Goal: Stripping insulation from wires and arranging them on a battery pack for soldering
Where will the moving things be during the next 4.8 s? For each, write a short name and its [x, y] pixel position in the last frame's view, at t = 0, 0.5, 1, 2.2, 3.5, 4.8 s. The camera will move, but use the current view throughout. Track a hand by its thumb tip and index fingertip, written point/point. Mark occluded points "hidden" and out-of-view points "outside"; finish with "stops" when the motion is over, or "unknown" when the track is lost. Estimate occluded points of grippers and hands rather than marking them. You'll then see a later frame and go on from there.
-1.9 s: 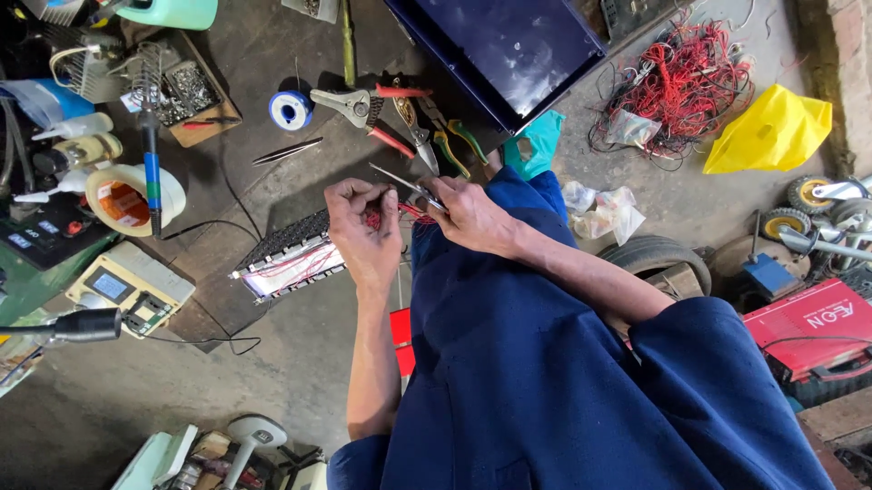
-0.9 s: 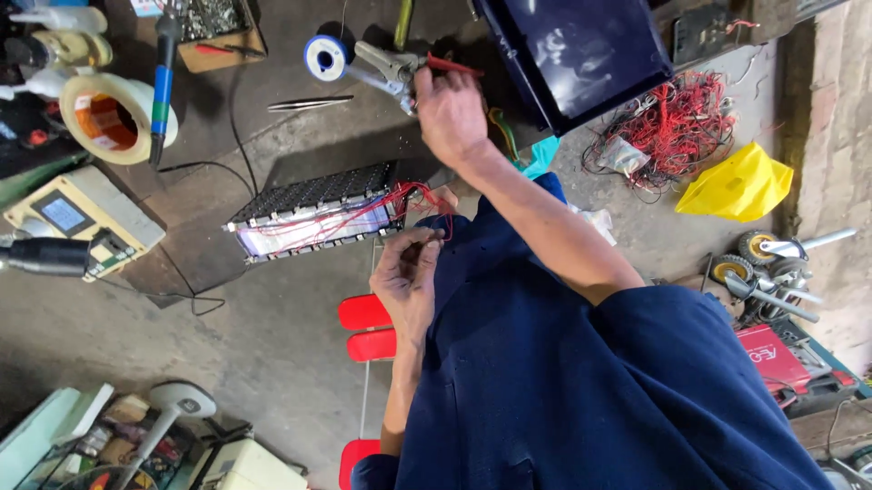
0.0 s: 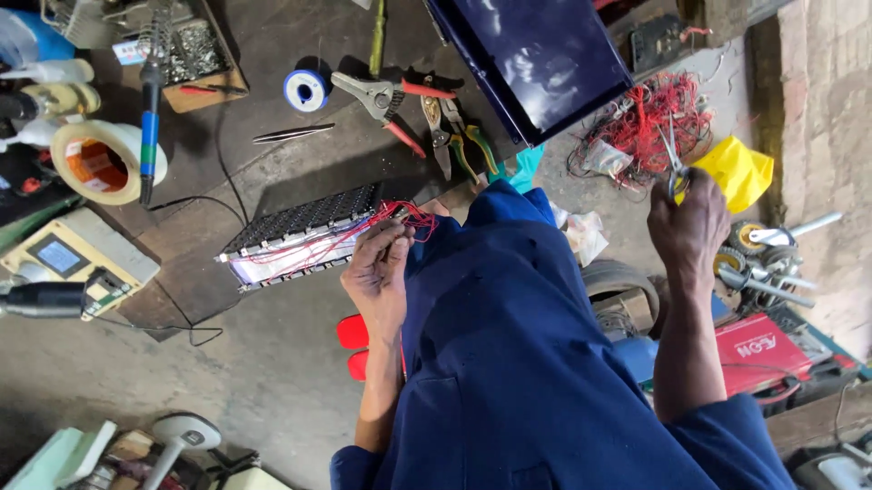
red-handled scissors: [674, 163] [424, 112] hidden [378, 75] stops
grey wire stripper with red handles: [383, 99] [383, 99] [383, 99] [414, 248] [434, 251] [449, 221]
thin red wire: [424, 227] [407, 231] [383, 240] [378, 249] [399, 247] [401, 234]
left hand: [403, 236]/[404, 231] [393, 253]/[393, 245] [379, 266]/[379, 265] [375, 260]/[379, 258] [399, 265]/[402, 269] [406, 242]/[409, 245]
right hand: [652, 189]/[677, 174] [413, 152]/[431, 144] unknown

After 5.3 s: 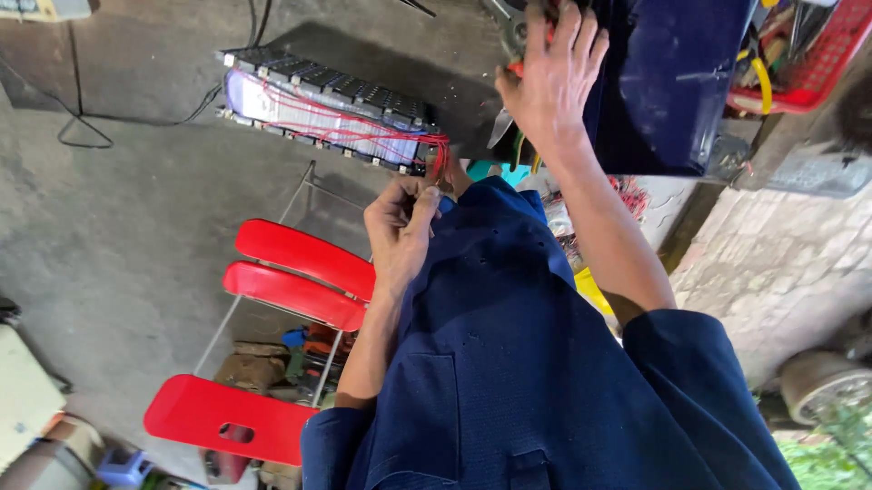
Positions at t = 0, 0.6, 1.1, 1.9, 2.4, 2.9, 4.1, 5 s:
thin red wire: [441, 174] [429, 181] [446, 185] [449, 183] [437, 197] [446, 203] [419, 190] [454, 196]
left hand: [431, 186]/[436, 197] [426, 190]/[428, 195] [450, 195]/[447, 197] [453, 192]/[449, 200] [255, 158]/[278, 167] outside [418, 206]/[421, 195] [453, 196]/[457, 203]
right hand: [500, 68]/[536, 12] [429, 185]/[425, 179] [458, 182]/[446, 169] [456, 186]/[461, 191] [454, 182]/[470, 194] [467, 186]/[478, 200] [423, 197]/[430, 205] [455, 198]/[459, 194]

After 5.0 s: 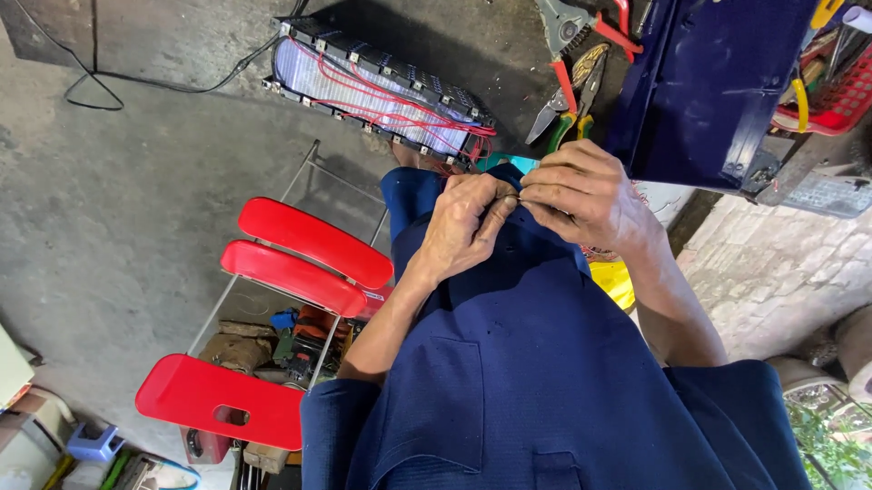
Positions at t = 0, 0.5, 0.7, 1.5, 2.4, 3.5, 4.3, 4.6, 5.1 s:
thin red wire: [515, 196] [526, 203] [531, 207] [528, 160] [512, 169] [400, 103] stops
left hand: [511, 196]/[514, 203] [525, 204]/[527, 208] [530, 208]/[532, 208] [492, 159]/[484, 168] [482, 155]/[472, 160] [383, 95]/[381, 88] [377, 89]/[380, 88] [384, 92]/[386, 87] [383, 96]/[386, 86]
right hand: [519, 198]/[523, 195] [529, 206]/[535, 203] [533, 205]/[538, 206] [557, 145]/[559, 147] [518, 141]/[526, 135] [410, 114]/[421, 89] [410, 112]/[415, 89] [409, 116]/[413, 106] [419, 107]/[414, 103]

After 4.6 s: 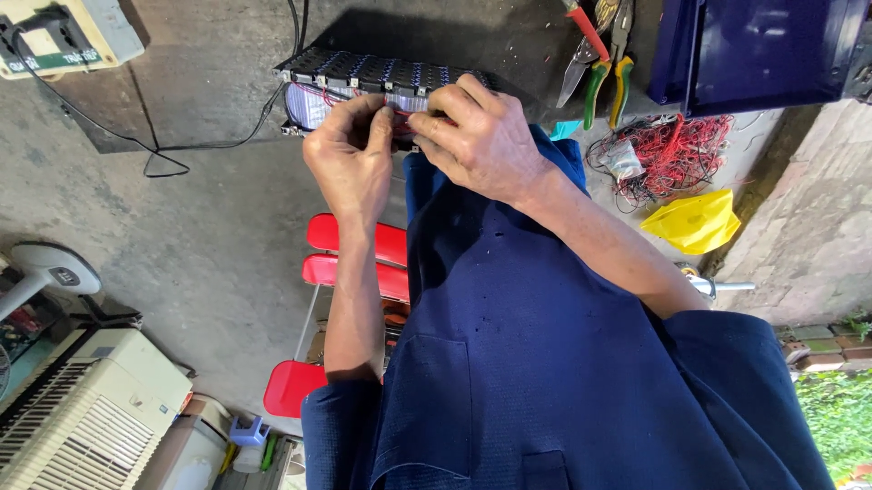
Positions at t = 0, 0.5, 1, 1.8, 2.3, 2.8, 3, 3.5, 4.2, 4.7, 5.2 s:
thin red wire: [401, 117] [400, 118] [398, 114] [400, 108] [401, 105] [407, 108] [411, 109] [407, 111] [398, 96] stops
right hand: [415, 127]/[416, 118] [423, 117]/[416, 114] [420, 118]/[406, 115] [418, 110]/[409, 107] [418, 106]/[410, 106] [422, 103]/[416, 90] [426, 63]/[425, 46] [390, 43]/[393, 35] [398, 76]/[388, 76] [404, 69]/[394, 75] [397, 77]/[379, 79]

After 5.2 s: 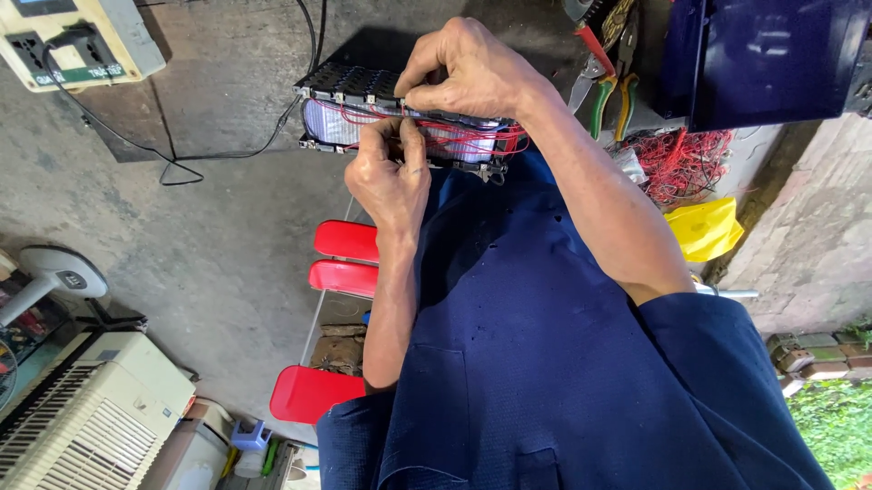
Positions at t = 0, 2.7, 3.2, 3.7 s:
blue-handled soldering iron: hidden [291, 3] [545, 265] [572, 234]
left hand: [405, 123]/[401, 129] [151, 132]/[158, 135] outside unknown
right hand: [414, 99]/[398, 101] [277, 8]/outside [582, 333]/[553, 281] [610, 282]/[583, 260]

